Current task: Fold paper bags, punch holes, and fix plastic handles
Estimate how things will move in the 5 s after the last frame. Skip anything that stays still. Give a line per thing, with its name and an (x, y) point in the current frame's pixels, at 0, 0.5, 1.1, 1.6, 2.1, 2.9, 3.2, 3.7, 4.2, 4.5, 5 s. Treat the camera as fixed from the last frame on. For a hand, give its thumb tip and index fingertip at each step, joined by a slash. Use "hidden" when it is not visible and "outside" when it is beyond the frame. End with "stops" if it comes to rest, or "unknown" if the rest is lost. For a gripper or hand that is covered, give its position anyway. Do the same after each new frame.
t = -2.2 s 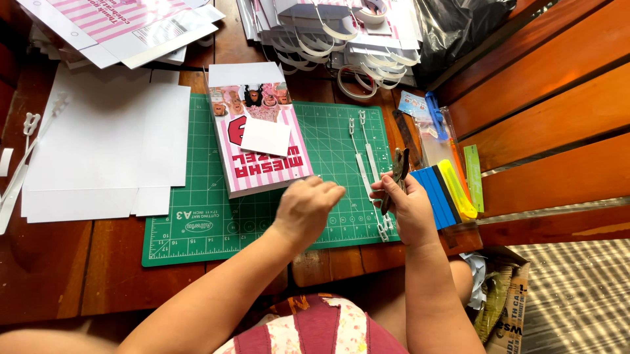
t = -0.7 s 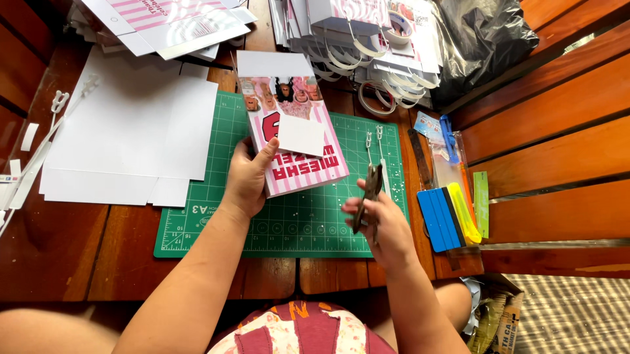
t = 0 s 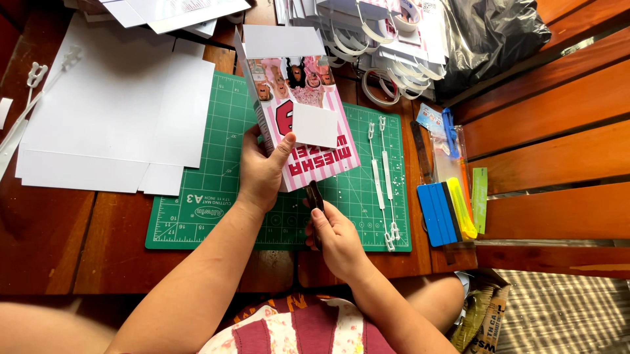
left hand: (292, 131)/(270, 123) (293, 134)/(269, 122) (293, 133)/(270, 122) (292, 135)/(269, 124) (289, 130)/(266, 122) (293, 134)/(265, 114) (289, 134)/(261, 113) (295, 138)/(267, 115) (298, 141)/(273, 117) stops
right hand: (315, 211)/(303, 209) (317, 208)/(303, 209) (318, 206)/(305, 208) (319, 205)/(310, 220) (315, 201)/(308, 217) (316, 198)/(304, 203) (316, 202)/(303, 208) (315, 201)/(304, 208) (312, 203)/(305, 214) (312, 203)/(307, 217) (312, 202)/(310, 220)

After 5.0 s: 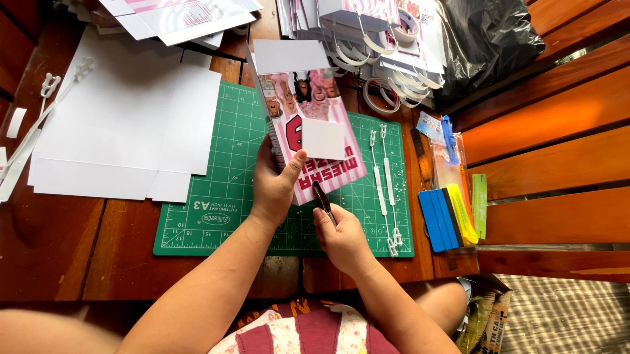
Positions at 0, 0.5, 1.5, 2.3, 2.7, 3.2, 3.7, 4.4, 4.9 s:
metal hole punch pliers: (322, 201) (328, 215) (400, 162) (409, 173) stops
left hand: (304, 150)/(280, 127) (298, 133)/(270, 127) (235, 258)/(237, 247) (263, 258)/(254, 258) (263, 228)/(259, 226) (227, 210)/(230, 203) (242, 294)/(244, 264) (236, 307)/(244, 300) (232, 212)/(230, 212)
right hand: (316, 209)/(315, 227) (332, 223)/(325, 221) (400, 171)/(406, 158) (388, 207)/(389, 199) (381, 215)/(381, 209) (375, 219)/(375, 215) (374, 216)/(373, 211) (390, 215)/(390, 210) (413, 208)/(413, 203)

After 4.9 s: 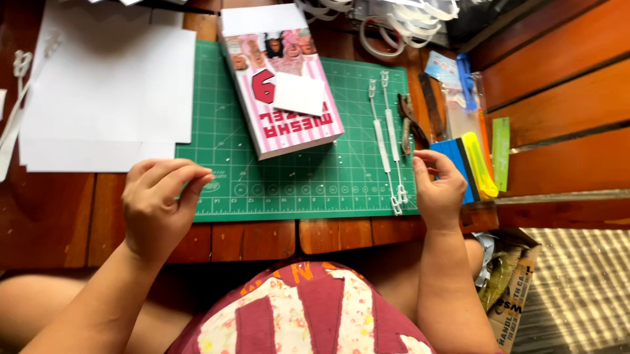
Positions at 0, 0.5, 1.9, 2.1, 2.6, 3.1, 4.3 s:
white plastic handle: (392, 135) (392, 135) (403, 159) (387, 212) (336, 158) hidden (362, 209)
left hand: (208, 175)/(206, 176) (217, 132)/(218, 133) (318, 151)/(317, 150) (318, 126)/(315, 136) (320, 124)/(317, 136) (319, 122)/(316, 133) (324, 124)/(324, 136)
right hand: (414, 160)/(414, 155) (405, 156)/(404, 152) (414, 102)/(418, 77) (385, 147)/(390, 107) (332, 162)/(330, 138) (331, 148)/(335, 134) (331, 132)/(331, 126)

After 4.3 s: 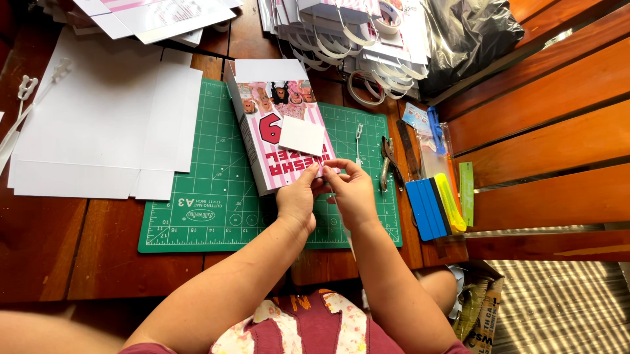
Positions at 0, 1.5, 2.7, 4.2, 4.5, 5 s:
white plastic handle: (350, 241) (331, 245) (337, 245) (339, 254) (341, 253) (338, 248)
left hand: (319, 161)/(317, 172) (319, 160)/(317, 174) (319, 162)/(315, 178) (321, 163)/(314, 172) (318, 163)/(313, 177) (276, 185)/(283, 187)
right hand: (325, 169)/(324, 164) (322, 161)/(328, 156) (322, 166)/(328, 162) (319, 175)/(325, 173) (320, 174)/(330, 175) (358, 271)/(335, 269)

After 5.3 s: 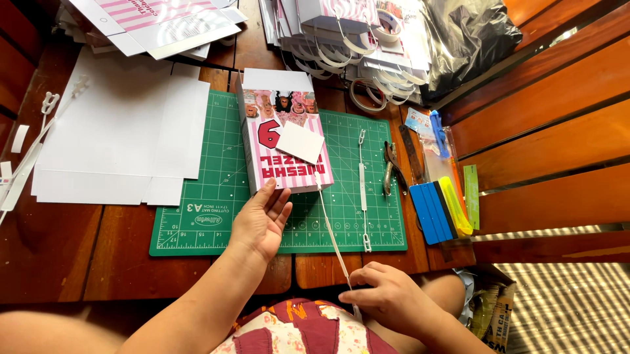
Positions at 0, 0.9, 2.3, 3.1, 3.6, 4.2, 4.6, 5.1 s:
white plastic handle: (338, 254) (323, 183) (296, 215) (297, 211) (295, 210) (301, 219) (298, 215) (308, 228)
left hand: (273, 182)/(272, 184) (281, 174)/(278, 187) (275, 177)/(282, 183) (276, 183)/(283, 192) (277, 180)/(281, 188) (276, 179)/(278, 187) stops
right hand: (353, 298)/(343, 300) (302, 205)/(298, 194) (289, 186)/(287, 180) (280, 174)/(286, 162) (278, 174)/(285, 161) (283, 178)/(286, 164) (280, 180)/(287, 171) (285, 181)/(288, 173)

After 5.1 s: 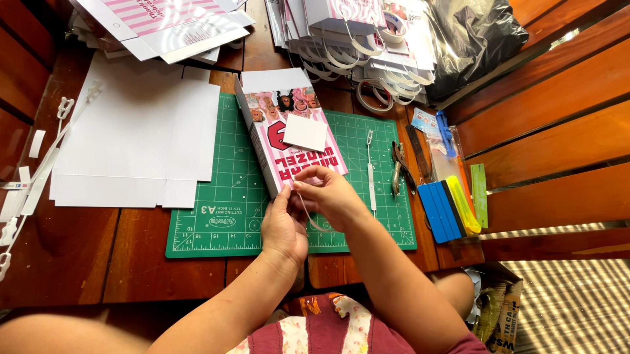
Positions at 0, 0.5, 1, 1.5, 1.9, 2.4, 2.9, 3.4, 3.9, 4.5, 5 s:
pink striped paper bag: (289, 131) (289, 132) (292, 130) (293, 69) (355, 117) (314, 107) (301, 119) (302, 118) (290, 103) (276, 95) (268, 97)
small white card: (305, 133) (300, 132) (377, 135) (389, 153) (397, 152) stops
metal hole punch pliers: (400, 167) (400, 167) (400, 167) (400, 167) (400, 167) (400, 167) (404, 175) (418, 162) (355, 181) (330, 182) (332, 180)
white plastic handle: (320, 229) (327, 230) (329, 230) (302, 211) (278, 194) (303, 237) (311, 239) (310, 238) (308, 226) hidden hidden
left hand: (288, 181)/(286, 189) (281, 182)/(284, 188) (290, 176)/(294, 180) (301, 154)/(303, 161) (346, 187)/(347, 182) (315, 159)/(319, 169) (321, 154)/(318, 170) (320, 157)/(315, 164) (318, 144)/(304, 141) (322, 149)/(294, 133) (322, 153)/(293, 138)
right hand: (296, 183)/(298, 175) (308, 149)/(307, 124) (369, 152)/(377, 141) (383, 160)/(393, 151) (369, 138)/(367, 128) (349, 133)/(339, 120) (389, 177)/(417, 158) (414, 178)/(426, 165) (349, 191)/(344, 181) (321, 194)/(316, 200) (323, 193)/(319, 200)

